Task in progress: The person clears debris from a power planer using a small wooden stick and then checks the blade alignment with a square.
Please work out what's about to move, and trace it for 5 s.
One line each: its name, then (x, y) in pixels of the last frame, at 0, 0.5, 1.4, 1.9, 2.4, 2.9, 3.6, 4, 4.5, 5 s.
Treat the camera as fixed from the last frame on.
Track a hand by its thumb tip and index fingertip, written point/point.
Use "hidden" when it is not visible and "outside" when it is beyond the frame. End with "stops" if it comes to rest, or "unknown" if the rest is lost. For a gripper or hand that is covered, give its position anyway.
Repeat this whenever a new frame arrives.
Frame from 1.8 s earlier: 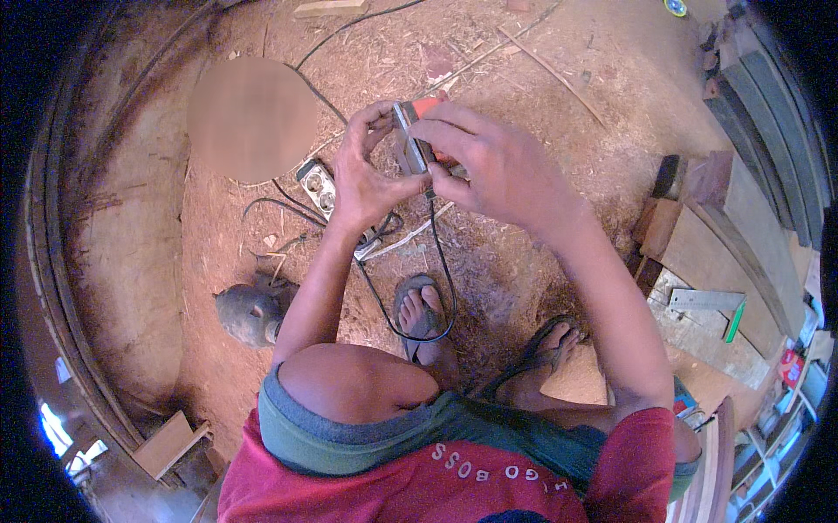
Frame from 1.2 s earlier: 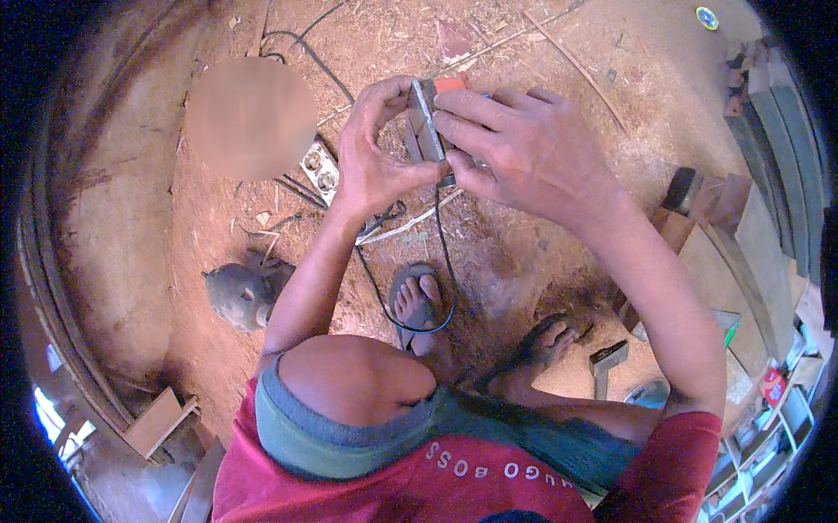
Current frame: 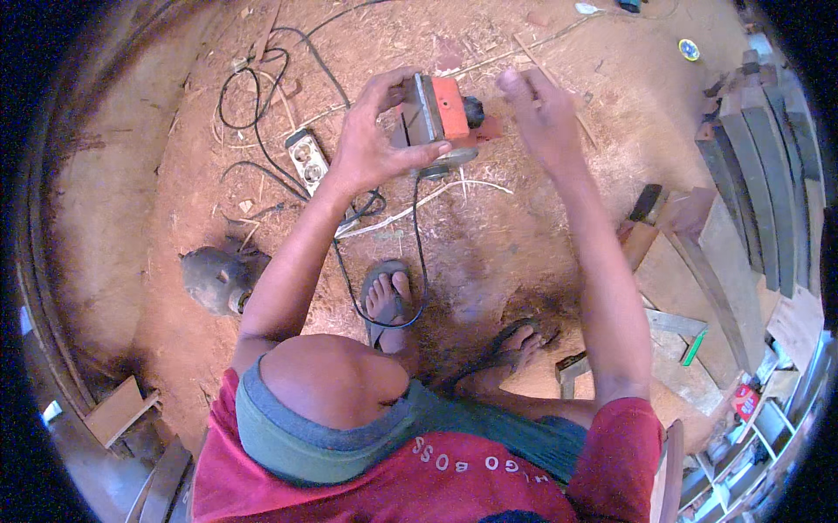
orange power planer: (443, 123) (437, 120) (449, 118) (443, 122) (412, 130) (374, 121) (388, 120) (425, 149) (435, 145) (430, 150)
left hand: (439, 149)/(410, 75) (437, 146)/(412, 73) (438, 135)/(413, 65) (433, 152)/(417, 70) (388, 157)/(392, 73) (338, 140)/(350, 65) (360, 134)/(367, 60) (411, 145)/(440, 77) (418, 147)/(443, 76) (415, 150)/(443, 85)
right hand: (504, 81)/(502, 89) (468, 111)/(465, 102) (483, 112)/(489, 86) (471, 91)/(461, 98) (431, 139)/(446, 108) (392, 138)/(413, 93) (408, 111)/(423, 118) (452, 150)/(468, 128) (473, 137)/(482, 141) (468, 148)/(475, 143)

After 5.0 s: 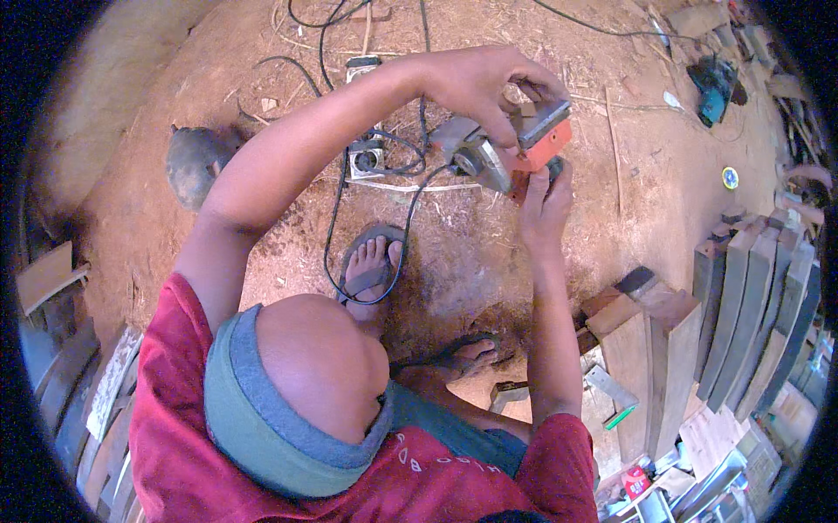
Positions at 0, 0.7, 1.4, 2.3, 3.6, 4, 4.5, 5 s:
orange power planer: (508, 149) (513, 153) (509, 147) (504, 154) (496, 176) (486, 184) (476, 178) (479, 177)
left hand: (508, 145)/(564, 106) (519, 157)/(567, 110) (513, 157)/(559, 99) (504, 162)/(554, 110) (451, 202)/(460, 131) (440, 205)/(459, 137) (435, 197)/(451, 130) (435, 198)/(453, 131)
right hand: (539, 166)/(539, 163) (549, 168)/(538, 163) (536, 166)/(536, 163) (540, 165)/(501, 181) (479, 208)/(515, 201) (463, 223)/(504, 210) (450, 219)/(494, 209) (450, 223)/(502, 212)

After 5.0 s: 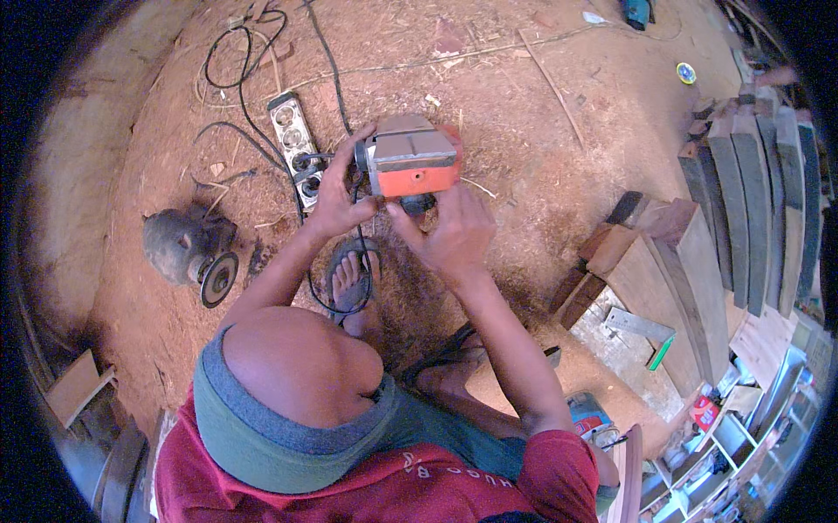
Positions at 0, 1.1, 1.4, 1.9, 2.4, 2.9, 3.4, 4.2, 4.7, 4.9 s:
orange power planer: (410, 161) (440, 150) (459, 141) (469, 138) (464, 139) (466, 139) (463, 138) (430, 166) (405, 169) (400, 178)
left hand: (380, 196)/(373, 129) (440, 203)/(396, 131) (442, 187)/(432, 96) (480, 180)/(490, 92) (476, 178)/(481, 102) (479, 179)/(485, 100) (473, 187)/(487, 107) (424, 216)/(436, 113) (396, 201)/(431, 115) (381, 212)/(420, 125)
right hand: (395, 213)/(442, 185) (445, 135)/(496, 111) (519, 125)/(533, 95) (537, 114)/(536, 90) (543, 100)/(529, 97) (514, 121)/(531, 98) (507, 124)/(522, 99) (431, 155)/(470, 107) (420, 182)/(442, 161) (411, 189)/(438, 169)

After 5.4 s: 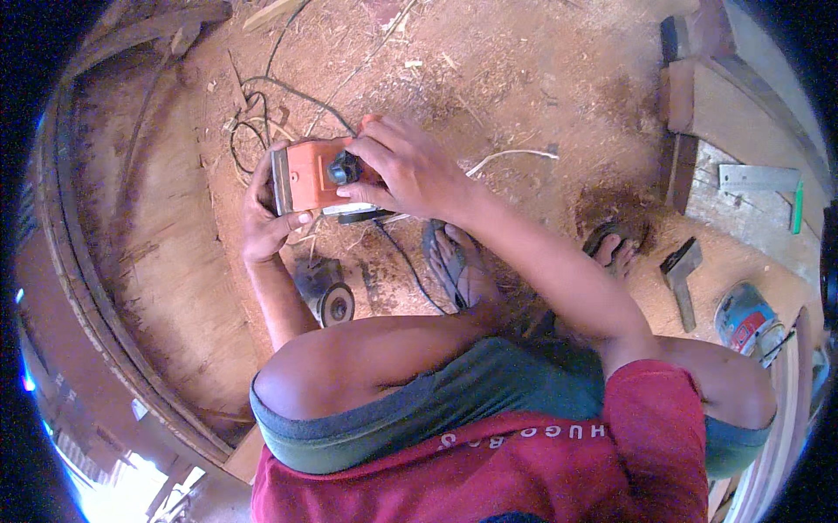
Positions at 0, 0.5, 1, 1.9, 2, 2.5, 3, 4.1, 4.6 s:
orange power planer: (327, 178) (315, 182) (305, 186) (303, 186) (308, 184) (379, 120) (502, 89) (503, 104) (503, 104)
steel try square with green handle: (767, 179) (767, 179) (767, 179) (767, 179) (767, 179) (767, 179) (767, 179) (799, 143) hidden
left hand: (312, 219)/(282, 142) (292, 221)/(269, 152) (286, 225)/(266, 154) (263, 226)/(250, 170) (273, 228)/(255, 166) (361, 159)/(337, 66) (486, 108)/(552, 57) (527, 183)/(522, 144) (549, 190)/(543, 175)
right hand: (346, 193)/(356, 144) (335, 199)/(332, 152) (318, 207)/(324, 165) (297, 210)/(299, 186) (302, 208)/(307, 179) (398, 148)/(408, 109) (515, 124)/(530, 93) unknown

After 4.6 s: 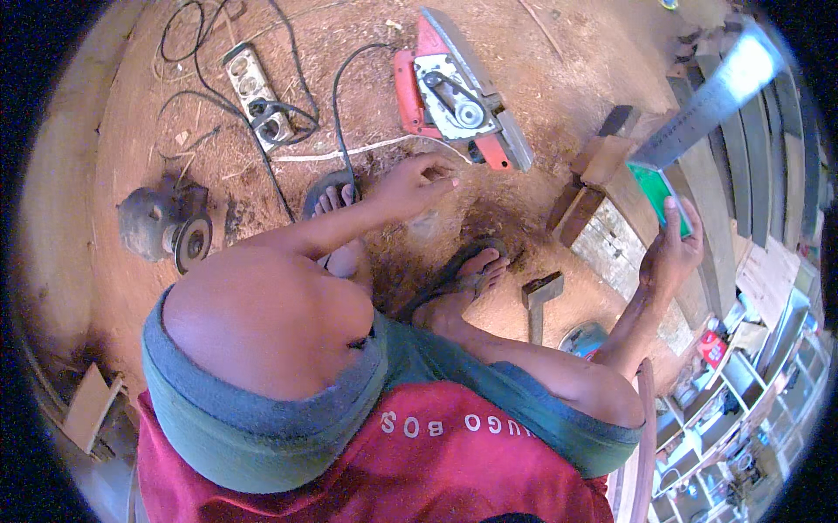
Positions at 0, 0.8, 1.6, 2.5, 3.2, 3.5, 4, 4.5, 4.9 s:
orange power planer: (458, 94) (458, 94) (458, 94) (453, 87) (509, 82) (636, 70) (723, 268) (693, 293) (697, 291)
steel try square with green handle: (700, 115) (517, 106) (522, 111) (610, 117) (670, 220) (677, 226) (780, 335) stops
left hand: (456, 186)/(451, 172) (450, 178)/(447, 170) (441, 148)/(434, 141) (499, 168)/(537, 138) (546, 74)/(578, 35) unknown
right hand: (663, 201)/(674, 191) (588, 141)/(581, 139) (592, 140)/(585, 138) (647, 184)/(638, 175) (640, 270)/(628, 271) (643, 278)/(647, 288) (761, 388)/(810, 314) (742, 393)/(737, 322) (734, 385)/(773, 331)

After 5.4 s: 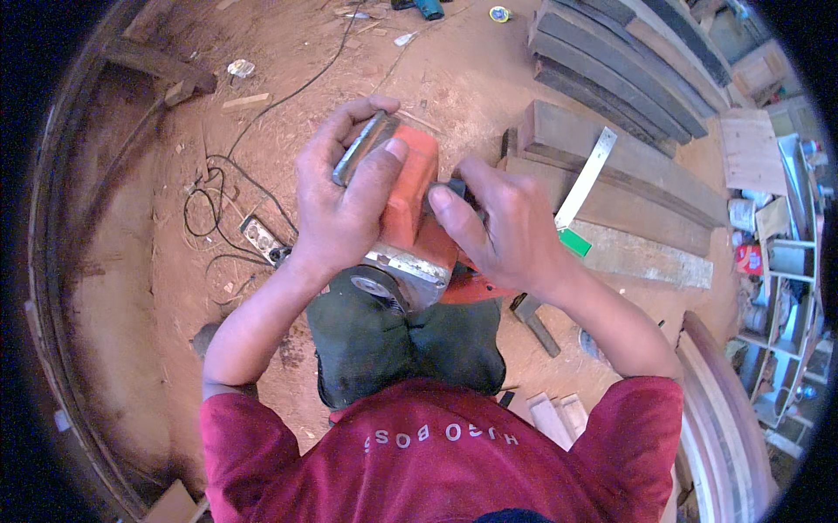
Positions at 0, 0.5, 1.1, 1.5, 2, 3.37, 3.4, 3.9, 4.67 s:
orange power planer: (409, 220) (388, 216) (388, 214) (384, 218) (379, 215) (396, 218) (397, 217) (413, 235) (432, 220)
left hand: (394, 146)/(391, 106) (330, 122)/(358, 105) (324, 120)/(352, 105) (318, 118)/(347, 105) (312, 116)/(342, 107) (309, 126)/(355, 116) (315, 122)/(358, 112) (563, 247)/(540, 197) (373, 246)/(372, 180)
right hand: (424, 209)/(465, 200) (388, 218)/(437, 167) (393, 189)/(437, 190) (395, 201)/(415, 150) (402, 186)/(407, 147) (405, 209)/(439, 168) (406, 207)/(440, 165) (482, 283)/(504, 250) (469, 245)/(475, 230)

